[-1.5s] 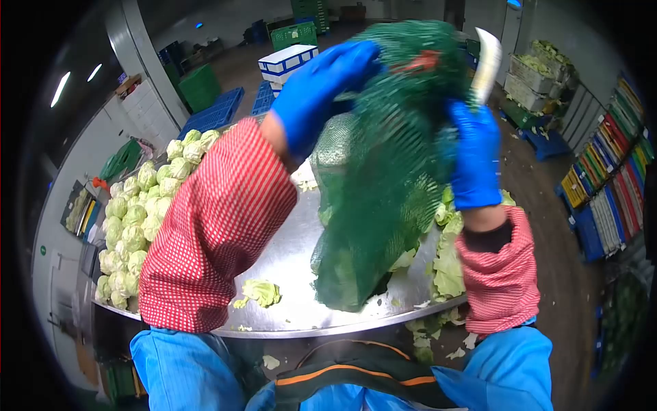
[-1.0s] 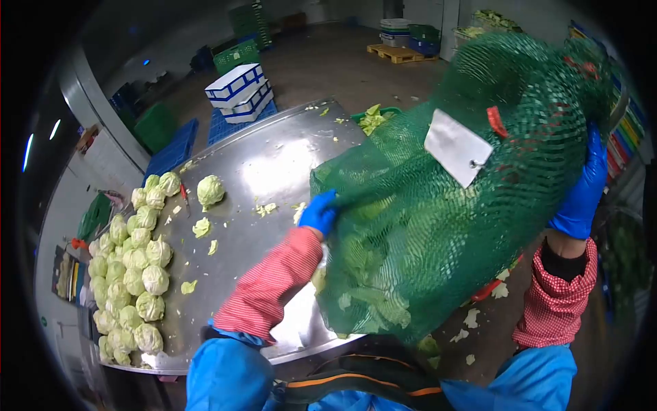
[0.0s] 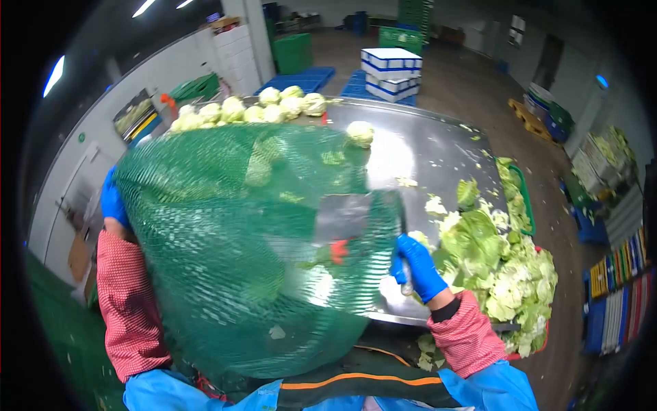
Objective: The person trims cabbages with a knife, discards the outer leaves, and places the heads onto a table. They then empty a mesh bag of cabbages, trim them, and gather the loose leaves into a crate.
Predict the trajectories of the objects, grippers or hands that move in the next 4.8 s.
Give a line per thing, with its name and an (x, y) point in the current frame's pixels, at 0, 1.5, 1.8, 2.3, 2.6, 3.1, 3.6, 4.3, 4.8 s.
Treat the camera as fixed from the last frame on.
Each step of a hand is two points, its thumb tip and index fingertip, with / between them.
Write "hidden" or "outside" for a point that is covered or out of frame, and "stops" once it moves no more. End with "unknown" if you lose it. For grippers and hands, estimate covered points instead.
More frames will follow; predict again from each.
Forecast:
curved knife: (403, 247) (499, 290) hidden hidden hidden hidden hidden hidden (454, 252)
large pile of cabbage leaves: (483, 257) (564, 270) (573, 279) (542, 293) (549, 297) (540, 332) (528, 328) (526, 318) (526, 318)
left hand: (122, 172)/(130, 163) (525, 254)/(526, 229) (540, 272)/(546, 251) (525, 271)/(535, 266) (533, 274)/(541, 269) (534, 316)/(540, 308) (520, 313)/(528, 308) (549, 291)/(550, 284) (458, 278)/(461, 270)
right hand: (400, 240)/(389, 244) (501, 304)/(503, 298) (536, 314)/(539, 312) (523, 328)/(524, 327) (524, 331)/(525, 328) (504, 358)/(506, 355) (514, 332)/(516, 332) (530, 334)/(522, 339) (494, 295)/(504, 281)

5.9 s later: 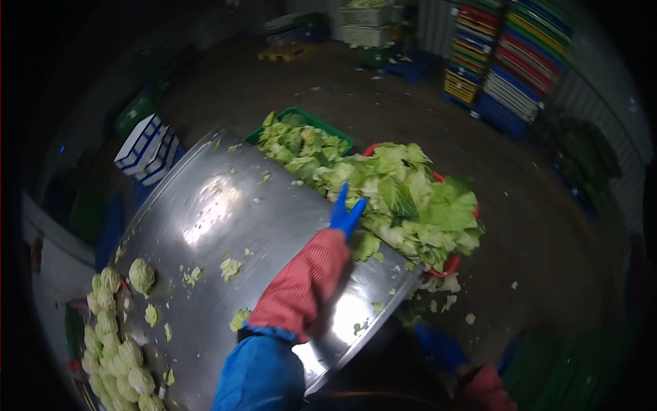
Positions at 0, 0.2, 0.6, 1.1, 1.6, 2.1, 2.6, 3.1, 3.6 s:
left hand: (362, 206)/(343, 187) (344, 286)/(325, 250) (397, 270)/(386, 243) (398, 298)/(401, 272) (394, 298)/(400, 271) (398, 303)/(399, 272) (406, 306)/(403, 272) (389, 305)/(376, 276) (382, 301)/(363, 282)
right hand: (422, 345)/(420, 330) (432, 351)/(431, 341) (435, 377)/(432, 371) (496, 356)/(492, 356) (499, 358)/(498, 356) (489, 373)/(486, 376) (494, 356)/(493, 358) (527, 304)/(526, 304) (523, 317)/(521, 312)

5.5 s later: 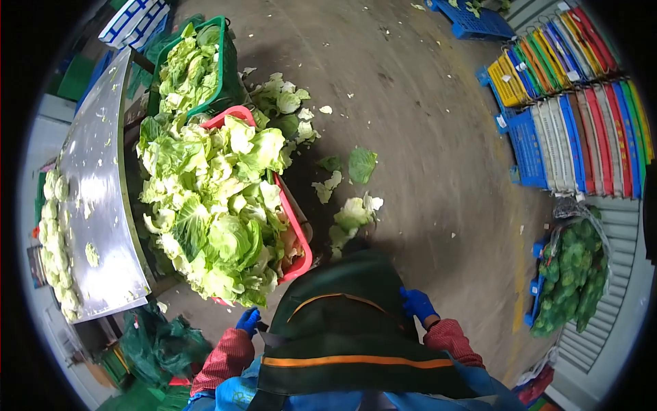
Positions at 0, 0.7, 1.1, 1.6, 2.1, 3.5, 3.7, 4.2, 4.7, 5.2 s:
bunch of dark and pale cabbage leaves: (352, 211) (352, 211) (352, 211) (352, 211) (352, 211) (352, 211) (352, 211) (301, 127) (302, 121) (285, 72)
left hand: (255, 311)/(255, 307) (319, 290)/(318, 290) (342, 292)/(345, 292) (336, 272)/(341, 274) (382, 237)/(387, 242) (299, 137)/(298, 148) (290, 151)/(285, 162) (276, 141)/(279, 149) (276, 122)/(281, 128) (257, 63)/(255, 75)
right hand: (401, 295)/(402, 300) (434, 180)/(435, 188) (420, 153)/(419, 163) (402, 142)/(406, 148) (363, 74)/(365, 76) (303, 70)/(308, 65) (281, 75)/(286, 68) (265, 99)/(263, 91) (273, 103)/(274, 111) (275, 60)/(273, 67)

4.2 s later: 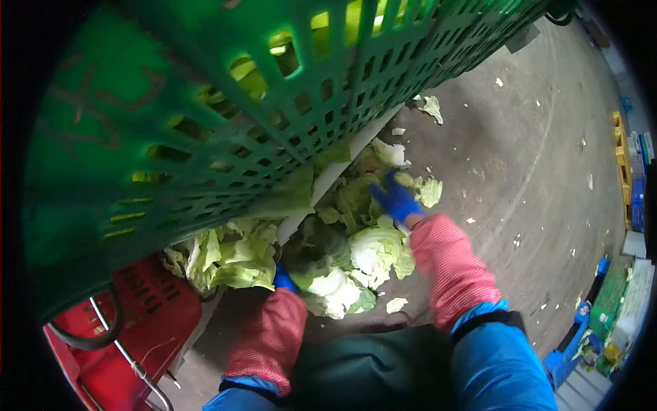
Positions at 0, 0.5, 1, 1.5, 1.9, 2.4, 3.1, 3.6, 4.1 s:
bunch of dark and pale cabbage leaves: (347, 262) (353, 271) (427, 341) (93, 371) (93, 371) (93, 371) hidden hidden hidden
handful of pale cabbage leaves: hidden hidden hidden hidden hidden hidden (333, 307) (346, 281) (350, 225)
left hand: (292, 248)/(289, 246) (322, 242)/(324, 241) outside unknown
right hand: (371, 188)/(393, 169) (352, 240)/(338, 243) outside/(421, 392) unknown

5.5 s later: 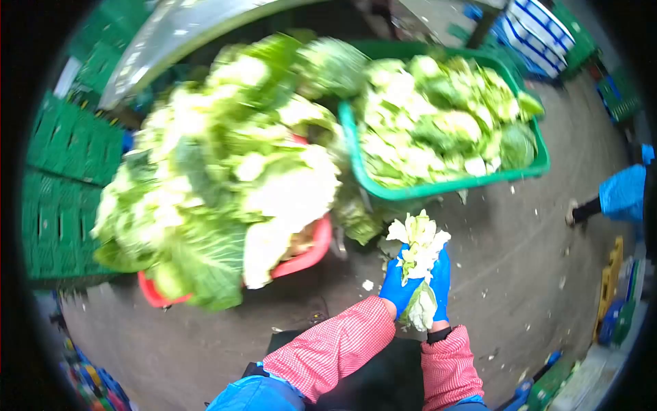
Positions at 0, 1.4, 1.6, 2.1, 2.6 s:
large pile of cabbage leaves: (190, 185) (190, 185) (190, 185) (191, 187) (173, 188)
red plastic crate: (231, 206) (231, 206) (231, 206) (221, 223) (219, 213)
left hand: (423, 269)/(417, 250) (137, 198)/(117, 169) (145, 210)/(122, 186) (167, 202)/(145, 193) (151, 198)/(130, 177)
right hand: (430, 261)/(436, 243) (244, 85)/(269, 66) (234, 115)/(261, 93) (247, 140)/(264, 130) (242, 132)/(254, 123)

